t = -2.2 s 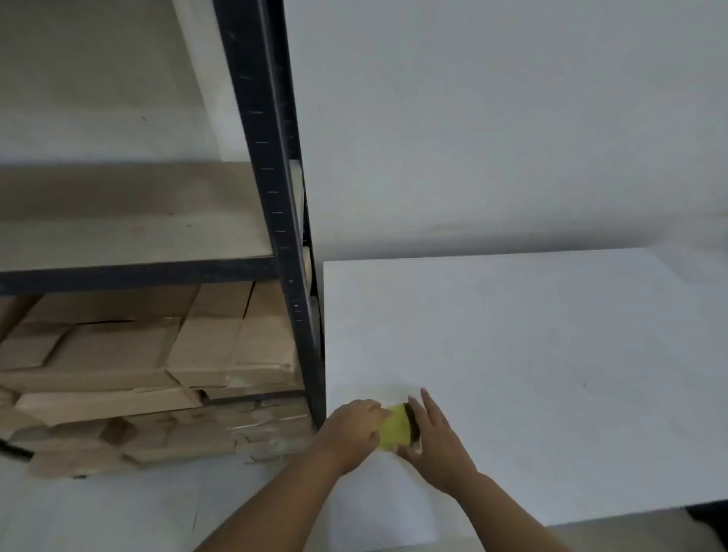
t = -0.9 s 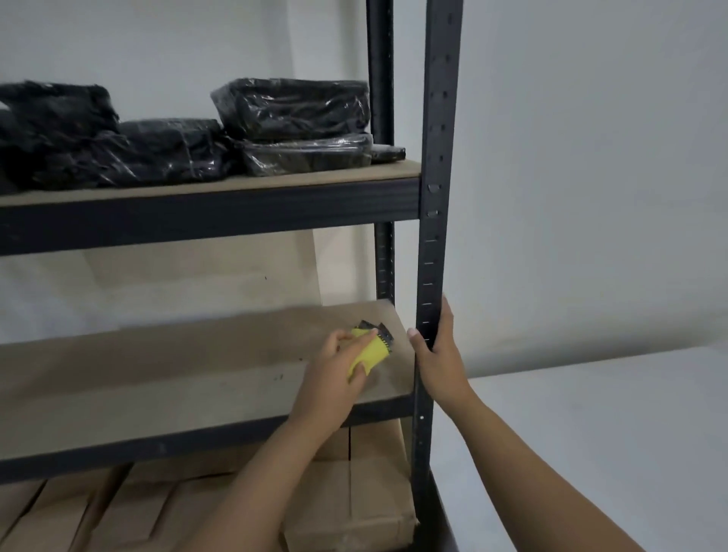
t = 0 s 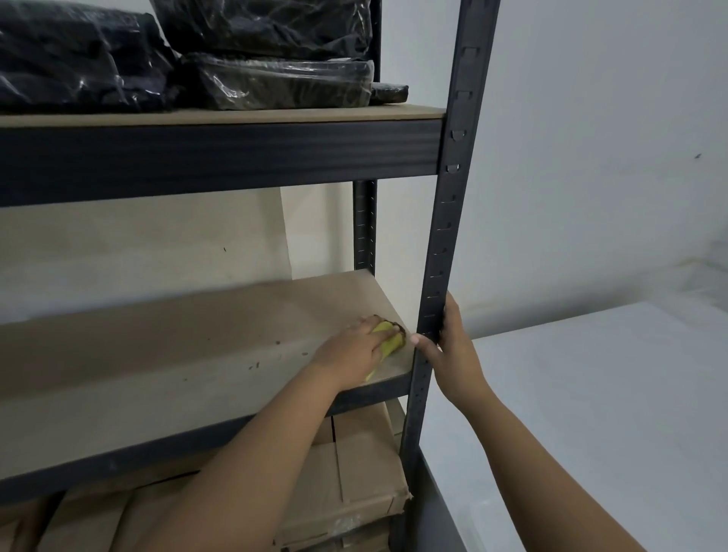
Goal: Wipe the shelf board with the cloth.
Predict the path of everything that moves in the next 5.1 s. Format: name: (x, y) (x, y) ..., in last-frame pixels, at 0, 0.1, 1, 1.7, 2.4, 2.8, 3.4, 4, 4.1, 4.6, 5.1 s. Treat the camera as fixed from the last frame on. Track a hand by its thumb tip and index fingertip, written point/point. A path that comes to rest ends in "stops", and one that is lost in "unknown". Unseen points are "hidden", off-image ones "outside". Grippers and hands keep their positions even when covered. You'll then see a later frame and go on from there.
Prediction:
yellow cloth with dark trim: (384, 339) (378, 338) (379, 343) (385, 328) (337, 362) (388, 310) (373, 327) (317, 310) (330, 317) (342, 276) (362, 310)
left hand: (384, 341)/(399, 324) (380, 344)/(391, 322) (382, 352)/(400, 337) (393, 332)/(404, 320) (346, 365)/(365, 344) (391, 317)/(406, 306) (382, 330)/(399, 317) (323, 309)/(332, 292) (335, 319)/(346, 302) (348, 278)/(351, 267) (371, 313)/(383, 298)
right hand: (410, 335)/(431, 287) (411, 335)/(431, 288) (412, 335)/(429, 295) (411, 338)/(430, 305) (363, 390)/(369, 362) (362, 384)/(366, 369) (362, 386)/(367, 363) stops

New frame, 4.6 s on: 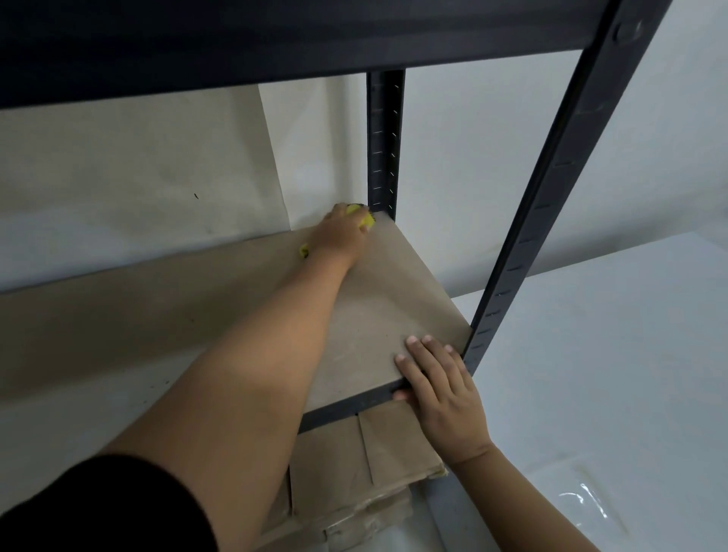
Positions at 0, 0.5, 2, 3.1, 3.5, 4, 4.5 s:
yellow cloth with dark trim: (354, 222) (386, 271) (370, 273) (343, 270) (313, 239) (345, 223) (333, 230)
left hand: (362, 225)/(365, 209) (399, 275)/(412, 254) (219, 339)/(222, 307) (192, 348)/(202, 320) (190, 348)/(200, 321) (201, 349)/(201, 313) (213, 395)/(224, 374)
right hand: (394, 379)/(401, 344) (394, 378)/(401, 344) (360, 262)/(377, 252) (343, 268)/(339, 247) (300, 256)/(302, 225) (327, 229)/(336, 211) (335, 235)/(325, 212)

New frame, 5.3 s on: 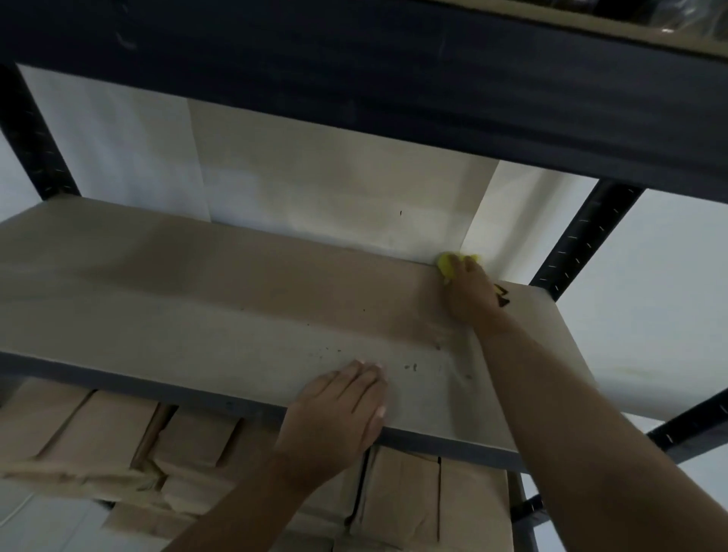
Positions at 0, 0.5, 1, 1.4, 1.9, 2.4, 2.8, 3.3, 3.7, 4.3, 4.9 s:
yellow cloth with dark trim: (457, 271) (479, 277) (437, 300) (494, 290) (492, 306) (445, 355) (541, 347) (513, 340) (411, 284) (495, 461) (394, 357)
left hand: (381, 402)/(380, 382) (378, 413)/(383, 390) (383, 415)/(386, 390) (370, 424)/(378, 396) (363, 428)/(375, 395) (363, 431)/(376, 398) (353, 441)/(374, 401) (319, 432)/(345, 395) (320, 421)/(337, 389) (310, 424)/(333, 393) (296, 425)/(335, 389)
right hand: (451, 283)/(449, 261) (486, 288)/(473, 268) (443, 318)/(431, 285) (495, 301)/(491, 275) (495, 320)/(486, 304) (452, 375)/(439, 336) (541, 365)/(538, 329) (512, 349)/(519, 322) (413, 295)/(406, 271) (509, 455)/(482, 429) (393, 374)/(390, 336)

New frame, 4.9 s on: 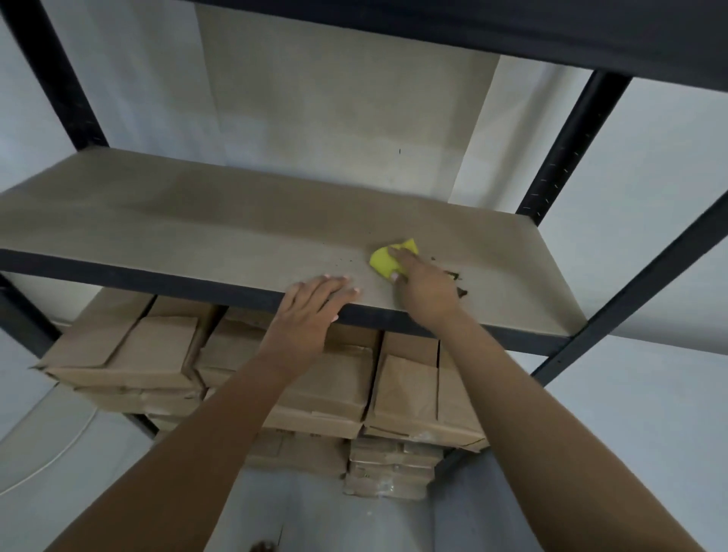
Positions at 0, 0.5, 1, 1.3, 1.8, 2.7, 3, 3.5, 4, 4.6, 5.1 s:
yellow cloth with dark trim: (397, 262) (486, 263) (386, 245) (404, 209) (420, 224) (376, 190) (285, 202) (464, 240) (412, 260) (333, 262) (327, 223)
left hand: (319, 318)/(349, 287) (295, 252)/(294, 250) (290, 255)/(294, 244) (288, 255)/(298, 240) (286, 252)/(302, 231) (285, 254)/(291, 243) (282, 258)/(288, 249) (283, 252)/(289, 248) (275, 267)/(287, 258) (236, 299)/(242, 268) (225, 287)/(228, 261)
right hand: (397, 275)/(393, 246) (488, 262)/(504, 244) (388, 251)/(382, 234) (397, 218)/(399, 198) (421, 233)/(418, 213) (372, 191)/(376, 176) (292, 207)/(281, 191) (468, 253)/(468, 228) (422, 273)/(417, 245) (336, 279)/(343, 251) (326, 237)/(324, 210)

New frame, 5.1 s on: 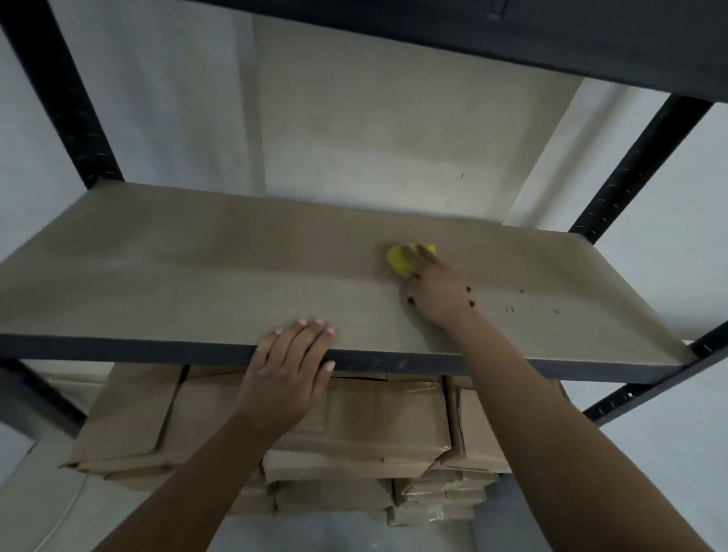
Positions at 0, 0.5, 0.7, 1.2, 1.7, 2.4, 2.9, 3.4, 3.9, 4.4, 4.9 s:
yellow cloth with dark trim: (411, 262) (486, 273) (424, 307) (462, 251) (434, 250) (384, 223) (328, 284) (256, 265) (446, 251) (371, 300) (345, 255)
left hand: (330, 353)/(325, 320) (330, 352)/(324, 321) (330, 353)/(323, 320) (332, 347)/(322, 320) (317, 340)/(300, 318) (314, 342)/(295, 314) (310, 346)/(289, 322) (298, 353)/(286, 327) (264, 344)/(234, 312) (254, 344)/(230, 320) (245, 343)/(235, 313)
right hand: (413, 278)/(403, 247) (490, 287)/(482, 259) (422, 330)/(413, 294) (457, 264)/(459, 234) (439, 252)/(434, 231) (389, 224)/(384, 209) (340, 284)/(312, 268) (274, 269)/(248, 251) (443, 248)/(439, 237) (379, 294)/(377, 276) (347, 260)/(342, 243)

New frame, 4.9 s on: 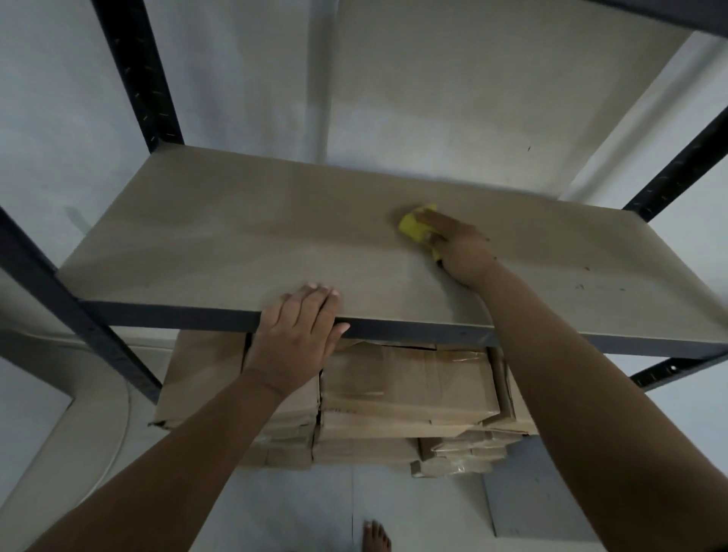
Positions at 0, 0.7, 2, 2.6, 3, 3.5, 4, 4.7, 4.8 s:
yellow cloth with dark trim: (421, 229) (404, 274) (396, 240) (487, 269) (357, 282) (413, 231) (370, 263) (398, 227) (415, 205)
left hand: (344, 314)/(328, 285) (344, 313)/(327, 286) (354, 319)/(344, 282) (331, 325)/(330, 289) (309, 320)/(307, 289) (298, 308)/(281, 283) (300, 311)/(284, 280) (287, 312)/(272, 281) (274, 308)/(243, 274)
right hand: (425, 234)/(417, 216) (411, 280)/(391, 269) (401, 243)/(392, 224) (487, 265)/(483, 243) (360, 287)/(350, 259) (405, 234)/(409, 209) (371, 261)/(364, 231) (401, 234)/(391, 215) (420, 215)/(420, 191)

